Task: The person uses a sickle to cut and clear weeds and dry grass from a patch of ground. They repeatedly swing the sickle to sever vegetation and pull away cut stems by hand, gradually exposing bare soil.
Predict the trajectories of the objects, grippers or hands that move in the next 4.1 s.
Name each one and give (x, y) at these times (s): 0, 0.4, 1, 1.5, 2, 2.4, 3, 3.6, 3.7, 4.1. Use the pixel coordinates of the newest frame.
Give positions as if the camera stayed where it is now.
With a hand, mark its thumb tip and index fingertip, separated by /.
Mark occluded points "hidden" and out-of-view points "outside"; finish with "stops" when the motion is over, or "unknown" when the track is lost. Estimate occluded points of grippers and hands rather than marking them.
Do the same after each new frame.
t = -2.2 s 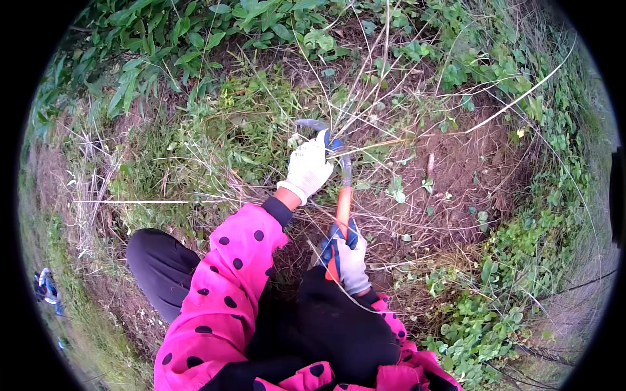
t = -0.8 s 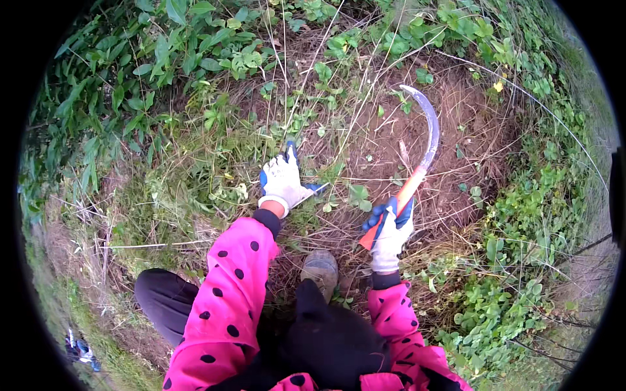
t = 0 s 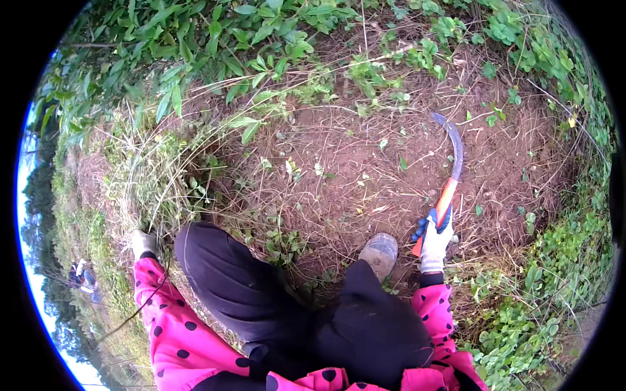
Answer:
sickle with orange handle: (453, 179) (456, 177) (460, 175) (449, 134) (463, 101) (529, 134) (543, 96) (556, 149) (556, 157) (536, 159)
bunch of green weeds and stalks: (159, 181) (151, 173) (142, 181) (148, 203) (148, 203) (148, 203) hidden hidden hidden hidden
bunch of long dry grass with leaves: hidden hidden hidden hidden hidden hidden (492, 45) (492, 45) (492, 45) (496, 58)
left hand: (149, 230)/(142, 229) (224, 166)/(226, 125) (192, 192)/(190, 178) (188, 249)/(184, 241) (181, 245)/(173, 238) (157, 227)/(151, 225) (431, 121)/(446, 101) (557, 131)/(572, 142) (555, 112)/(570, 117) (542, 96)/(544, 95)
right hand: (433, 212)/(447, 202) (432, 210)/(447, 200) (440, 208)/(450, 201) (431, 199)/(452, 179) (449, 158)/(462, 143) (502, 148)/(499, 149) (529, 108)/(531, 107) (542, 154)/(549, 162) (540, 163)/(548, 170) (521, 164)/(526, 167)

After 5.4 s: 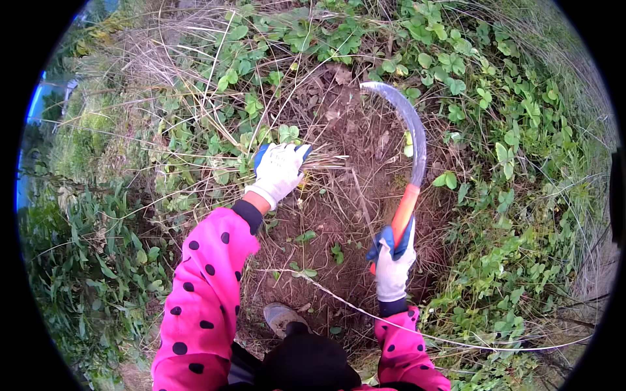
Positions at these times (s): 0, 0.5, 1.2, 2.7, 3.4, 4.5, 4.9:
sickle with orange handle: (414, 186) (365, 145) (381, 202) (334, 262) (341, 165) (300, 122) (316, 156)
bunch of long dry grass with leaves: (246, 156) (262, 127) (222, 246) (185, 225) (235, 133) (207, 116) (211, 137)
left hand: (301, 172)/(307, 145) (323, 109)/(353, 82) (267, 275)/(273, 262) (237, 246)/(242, 222) (284, 134)/(291, 113) (258, 108)/(266, 85) (258, 133)/(261, 117)
right hand: (382, 237)/(407, 213) (359, 193)/(381, 169) (366, 252)/(383, 230) (331, 305)/(344, 283) (337, 214)/(356, 187) (299, 168)/(317, 144) (312, 201)/(330, 178)

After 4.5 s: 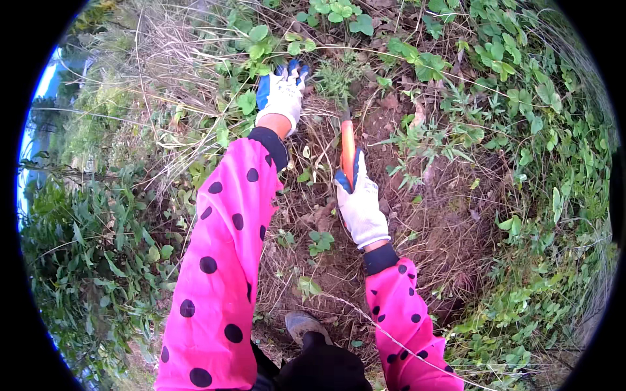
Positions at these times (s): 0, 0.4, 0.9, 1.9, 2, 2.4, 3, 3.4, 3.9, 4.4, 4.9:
sickle with orange handle: (346, 122) (359, 162) (360, 202) (304, 176) (308, 171) (335, 204) (350, 248) (381, 238) (381, 267) (284, 210) (293, 178)
bunch of long dry grass with leaves: (230, 98) (229, 121) (192, 211) (210, 152) (211, 156) (232, 162) (215, 250) (221, 211) (217, 214) (190, 224) (179, 248)
left hand: (294, 97)/(305, 71) (291, 126)/(295, 108) (255, 231)/(255, 206) (265, 152)/(266, 142) (264, 152)/(262, 150) (275, 165)/(276, 159) (271, 273)/(271, 254) (287, 243)/(292, 194) (282, 248)/(278, 212) (248, 260)/(248, 228) (230, 286)/(227, 258)
right hand: (341, 176)/(363, 150) (350, 213)/(372, 188) (351, 267)/(369, 239) (318, 229)/(327, 201) (325, 218)/(331, 198) (345, 251)/(347, 233) (353, 310)/(362, 285) (377, 293)/(390, 264) (381, 312)/(393, 287) (306, 262)/(316, 235) (300, 238)/(316, 212)

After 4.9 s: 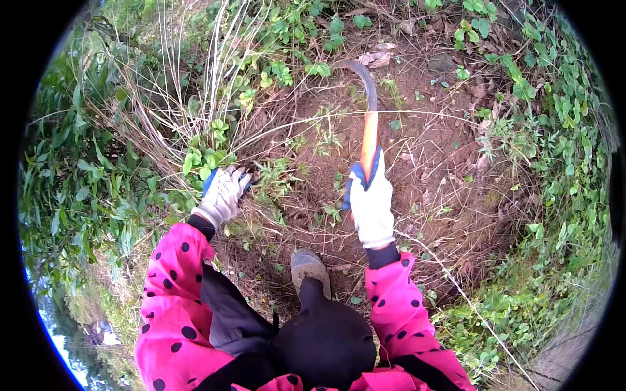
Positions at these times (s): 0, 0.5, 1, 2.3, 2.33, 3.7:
sickle with orange handle: (372, 112) (326, 150) (328, 220) (334, 216) (334, 211) (313, 196)
bunch of long dry grass with leaves: (196, 147) (236, 86) (215, 150) (206, 206) (200, 215) (164, 278)
left hand: (240, 205)/(248, 172) (270, 130)/(308, 104) (265, 193)/(280, 172) (242, 247)/(246, 242) (233, 257)/(236, 253) (224, 291)/(220, 278)
right hand: (356, 173)/(377, 154) (320, 204)/(340, 179) (337, 274)/(343, 247) (347, 275)/(348, 259) (347, 271)/(348, 257) (327, 253)/(331, 232)

